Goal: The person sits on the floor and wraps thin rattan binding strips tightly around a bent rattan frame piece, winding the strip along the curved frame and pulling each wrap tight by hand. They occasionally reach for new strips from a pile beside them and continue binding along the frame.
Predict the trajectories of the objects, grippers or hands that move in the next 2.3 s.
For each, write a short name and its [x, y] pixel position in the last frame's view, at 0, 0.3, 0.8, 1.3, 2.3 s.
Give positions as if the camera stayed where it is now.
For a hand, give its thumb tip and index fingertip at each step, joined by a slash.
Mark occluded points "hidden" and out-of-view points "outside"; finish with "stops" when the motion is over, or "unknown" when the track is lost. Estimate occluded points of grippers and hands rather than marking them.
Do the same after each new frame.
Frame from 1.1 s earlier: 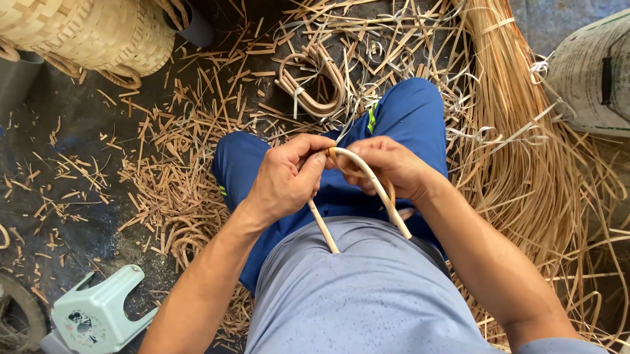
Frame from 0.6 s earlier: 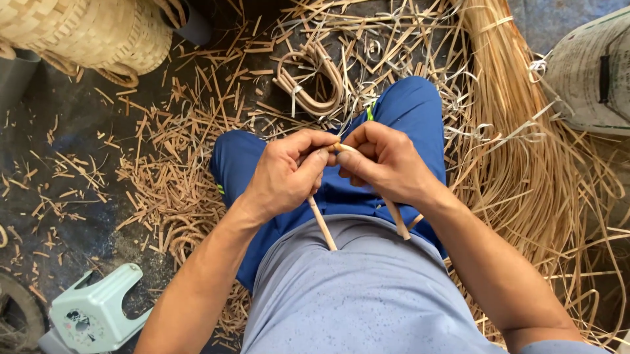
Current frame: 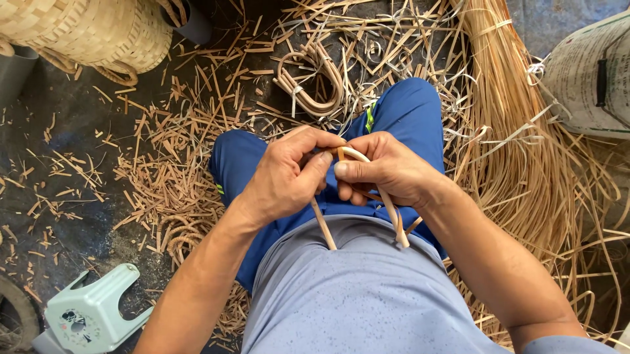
bent rattan frame piece: [348, 151] [346, 154] [346, 155] [344, 156] [330, 187]
thin rattan binding strip: [370, 196] [371, 194] [330, 159] [332, 157] [335, 182]
left hand: [329, 156]/[342, 144] [325, 158]/[337, 147] [316, 163]/[329, 153] [331, 168]/[331, 153] [332, 188]/[337, 173]
right hand: [339, 167]/[337, 172] [336, 169]/[337, 176] [330, 173]/[333, 179] [328, 170]/[336, 174] [342, 171]/[351, 169]

